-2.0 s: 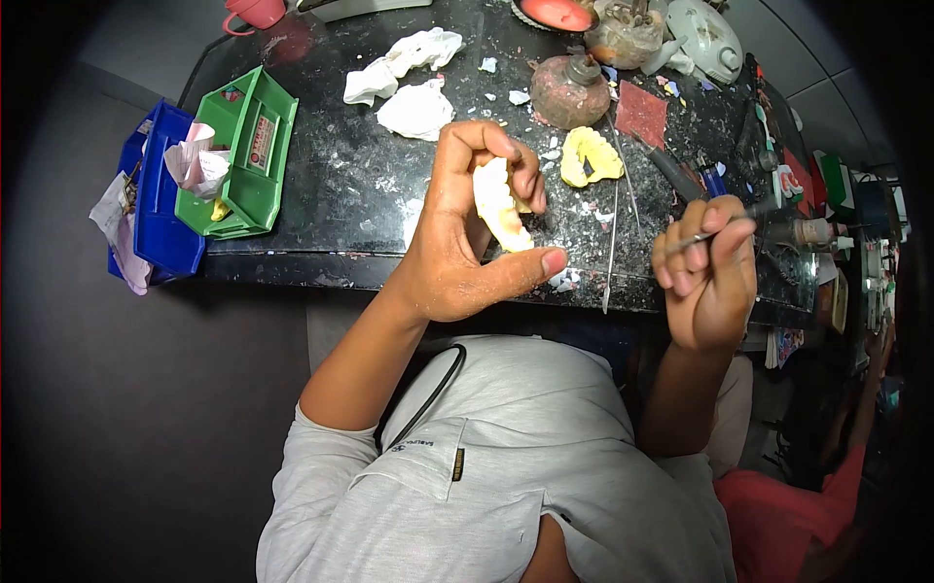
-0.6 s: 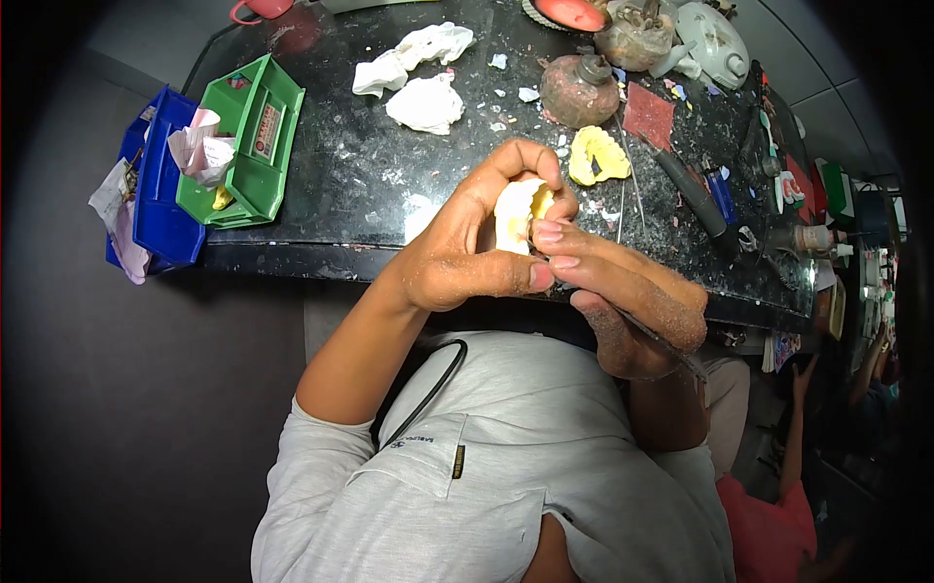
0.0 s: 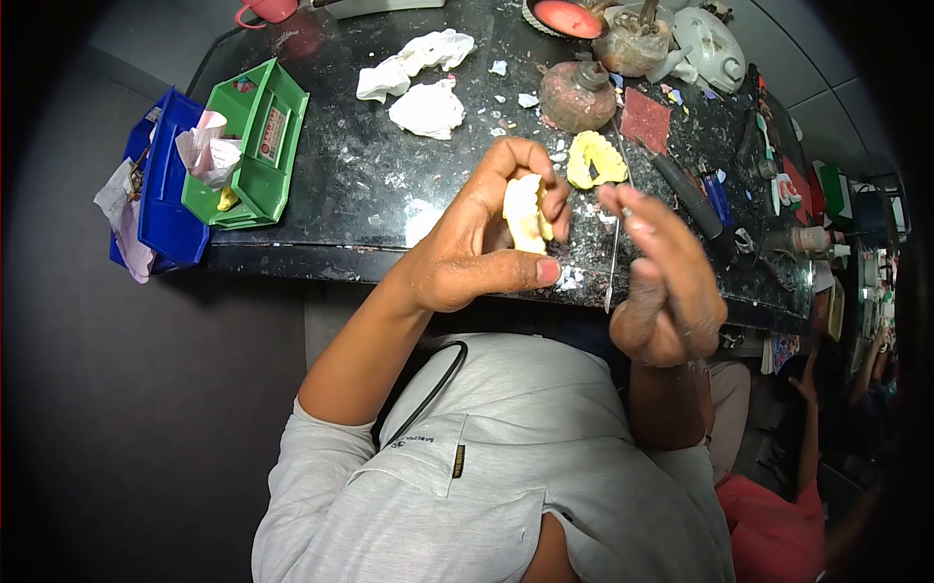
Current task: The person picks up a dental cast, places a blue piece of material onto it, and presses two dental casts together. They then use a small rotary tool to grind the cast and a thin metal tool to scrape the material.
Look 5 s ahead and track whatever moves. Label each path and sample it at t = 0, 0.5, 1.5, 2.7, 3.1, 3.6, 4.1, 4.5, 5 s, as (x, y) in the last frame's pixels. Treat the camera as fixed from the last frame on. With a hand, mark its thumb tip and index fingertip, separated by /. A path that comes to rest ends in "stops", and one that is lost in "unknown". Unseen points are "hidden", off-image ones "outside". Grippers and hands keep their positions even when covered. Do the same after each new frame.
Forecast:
yellow horseshoe-shaped lower dental cast: (525, 213) (525, 198) (520, 211) (526, 219) (523, 215) (526, 217) (525, 219) (524, 223) (527, 233)
thin flat metal scraping tool: (660, 311) (678, 300) (616, 336) (658, 338) (601, 356) (604, 357) (630, 350) (654, 331) (683, 311)
left hand: (554, 277)/(556, 170) (572, 225)/(510, 175) (561, 218)/(503, 198) (570, 237)/(508, 207) (575, 224)/(505, 206) (575, 227)/(504, 205) (567, 229)/(506, 208) (574, 240)/(506, 211) (571, 257)/(510, 221)
right hand: (631, 253)/(629, 215) (622, 250)/(623, 213) (564, 259)/(560, 230) (582, 273)/(590, 247) (546, 268)/(558, 238) (561, 267)/(559, 234) (569, 266)/(579, 241) (593, 263)/(587, 246) (599, 268)/(595, 249)

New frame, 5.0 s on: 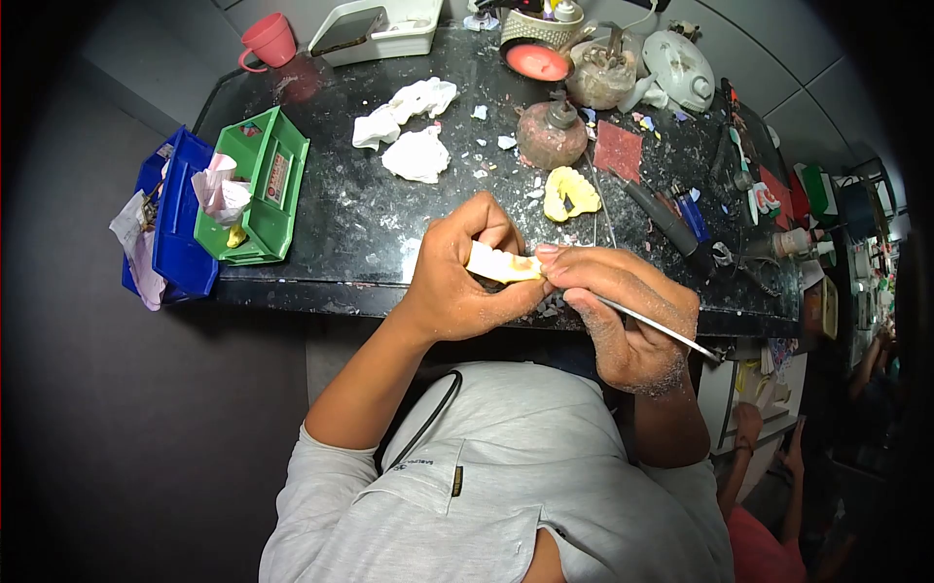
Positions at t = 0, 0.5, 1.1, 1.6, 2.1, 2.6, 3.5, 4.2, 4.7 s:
yellow horseshoe-shaped lower dental cast: (504, 264) (503, 271) (502, 282) (500, 281) (500, 281) (501, 280) (502, 285) (518, 275) (555, 175)
thin flat metal scraping tool: (645, 321) (649, 294) (632, 283) (632, 296) (627, 299) (627, 293) (620, 264) (649, 220) (756, 218)
left hand: (545, 283)/(488, 255) (547, 300)/(490, 259) (550, 313)/(489, 266) (546, 307)/(488, 265) (548, 310)/(492, 267) (546, 311)/(493, 266) (542, 326)/(500, 268) (557, 310)/(514, 250) (604, 237)/(549, 148)
right hand: (564, 289)/(561, 273) (581, 286)/(566, 270) (571, 291)/(565, 278) (560, 290)/(545, 277) (557, 298)/(546, 282) (557, 292)/(544, 283) (562, 281)/(549, 274) (612, 229)/(591, 236) (665, 160)/(659, 110)

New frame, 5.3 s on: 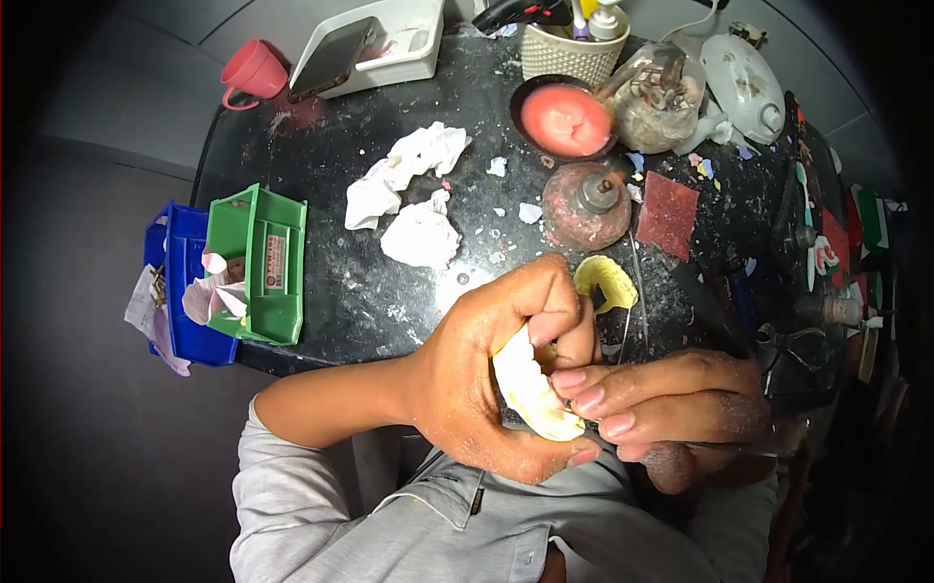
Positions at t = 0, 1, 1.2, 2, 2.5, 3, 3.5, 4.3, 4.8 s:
yellow horseshoe-shaped lower dental cast: (531, 386) (524, 390) (522, 387) (526, 378) (528, 389) (530, 385) (533, 389) (524, 367) (528, 368)
thin flat metal scraping tool: (700, 445) (692, 448) (691, 468) (713, 470) (699, 481) (710, 460) (720, 438) (619, 438) (621, 436)
left hand: (582, 451)/(537, 349) (568, 460)/(534, 353) (550, 471)/(537, 353) (554, 443)/(551, 344) (532, 464)/(563, 362) (535, 457)/(565, 359) (538, 465)/(571, 363) (534, 435)/(557, 345) (508, 454)/(555, 353)
right hand: (619, 439)/(627, 423) (604, 437)/(603, 425) (601, 444)/(586, 430) (612, 438)/(610, 411) (590, 448)/(587, 427) (587, 441)/(583, 419) (701, 418)/(687, 360) (571, 451)/(570, 414) (586, 435)/(573, 410)

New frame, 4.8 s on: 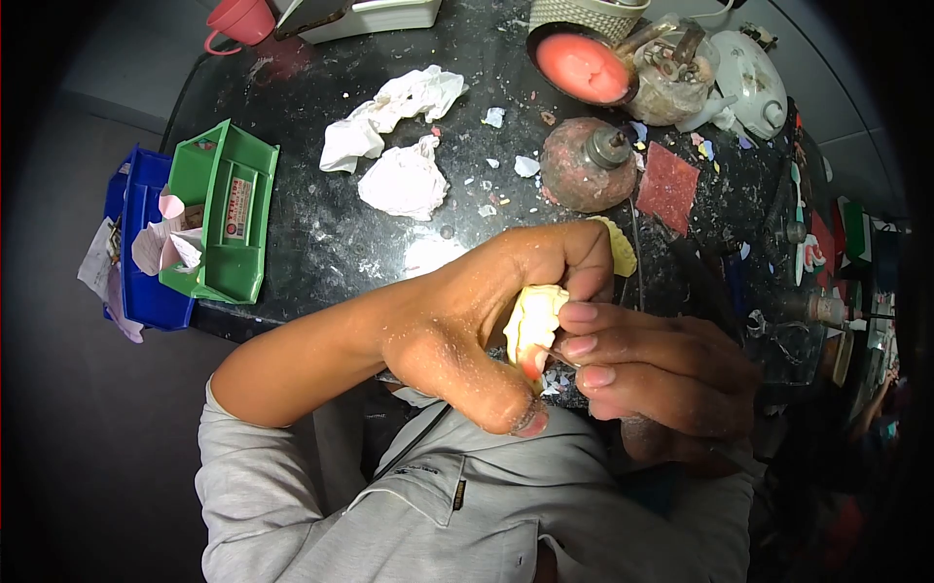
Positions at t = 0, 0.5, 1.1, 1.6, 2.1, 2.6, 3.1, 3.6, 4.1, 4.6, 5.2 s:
yellow horseshoe-shaped lower dental cast: (534, 328) (531, 321) (494, 336) (534, 322) (481, 251) (490, 245) (480, 242) (478, 239) (475, 230) (470, 235) (484, 245)
thin flat metal scraping tool: (649, 408) (801, 390) (810, 394) (657, 346) (583, 325) (595, 381) stops
left hand: (508, 432)/(566, 311) (536, 414)/(564, 284) (571, 344)/(457, 279) (605, 336)/(528, 257) (566, 243)/(437, 207) (583, 252)/(457, 205) (570, 225)/(446, 214) (567, 217)/(441, 212) (564, 211)/(438, 208) (576, 230)/(433, 195) (575, 248)/(455, 192)
right hand: (603, 408)/(596, 376) (755, 372)/(737, 303) (776, 377)/(737, 295) (654, 427)/(613, 309) (609, 370)/(635, 368) outside outside outside outside outside outside

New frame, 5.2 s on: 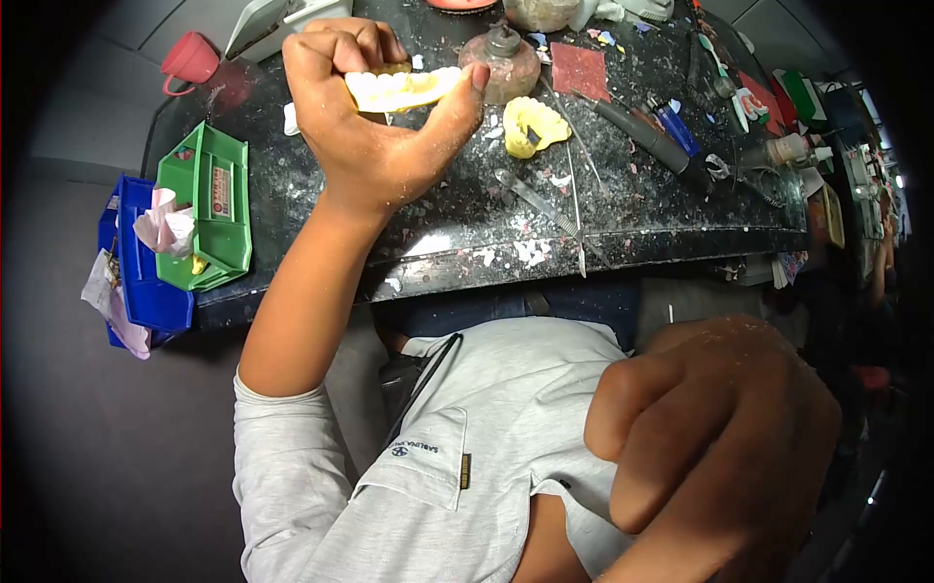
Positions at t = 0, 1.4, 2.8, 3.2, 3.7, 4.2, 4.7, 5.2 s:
yellow horseshoe-shaped lower dental cast: (404, 89) (414, 86) (456, 161) (443, 147) (438, 174) (445, 193) (472, 184) (473, 186)
yellow upper dental cast with palate: (534, 125) (534, 125) (537, 129) (593, 124) (485, 153) (475, 173) (506, 170) (505, 174)
small dark blue piece of articulating paper: (533, 136) hidden (434, 171) (444, 180) (476, 200) (487, 213) (514, 207) (513, 209)
left hand: (477, 79)/(371, 52) (309, 74)/(449, 51) (359, 169)/(471, 143) (404, 199)/(427, 125) (466, 232)/(423, 133) (485, 253)/(429, 139) (504, 240)/(456, 130) (497, 236)/(456, 138)
right hand: (663, 578)/(667, 529) (550, 129)/(551, 118) (544, 142)/(549, 105) (634, 87)/(548, 80) (498, 220)/(482, 100) (480, 236)/(462, 121) (504, 232)/(504, 124) (504, 232)/(500, 133)

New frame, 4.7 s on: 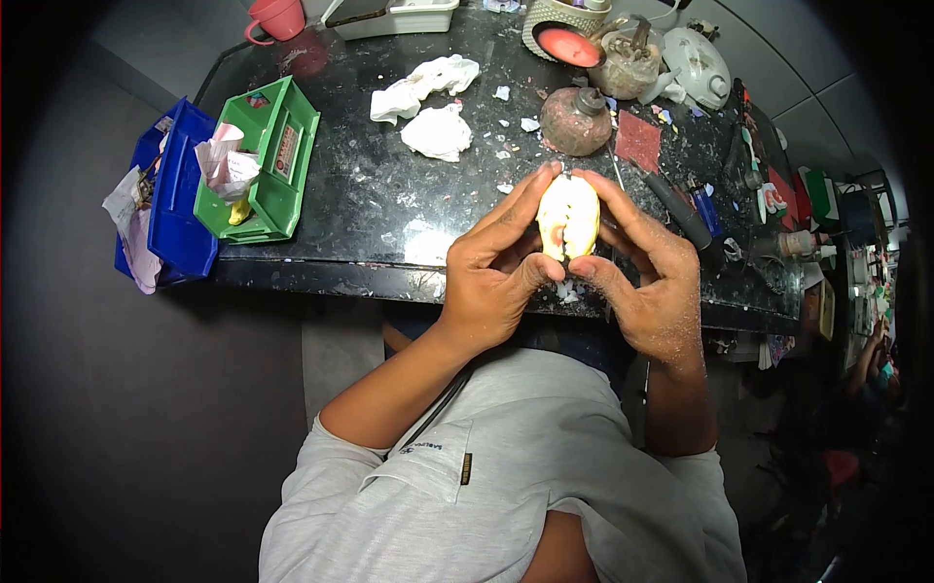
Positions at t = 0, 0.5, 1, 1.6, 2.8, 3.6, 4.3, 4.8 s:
yellow horseshoe-shaped lower dental cast: (553, 219) (551, 221) (548, 219) (549, 219) (555, 219) (536, 184) (562, 181) (553, 180)
yellow upper dental cast with palate: (582, 216) (580, 218) (576, 216) (578, 219) (582, 219) (632, 187) (625, 181) (625, 181)
small dark blue piece of articulating paper: (565, 248) (564, 252) (561, 247) (561, 244) (571, 244) (545, 208) (565, 211) (594, 224)
left hand: (571, 273)/(547, 169) (563, 268)/(542, 175) (565, 261)/(543, 178) (562, 257)/(541, 180) (571, 260)/(541, 180) (529, 207)/(511, 158) (559, 211)/(543, 149) (500, 183)/(536, 149)
right hand: (569, 266)/(589, 177) (566, 266)/(585, 183) (565, 261)/(581, 183) (566, 262)/(583, 185) (570, 257)/(587, 184) (660, 184)/(631, 171) (570, 222)/(570, 220) (690, 182)/(697, 177)

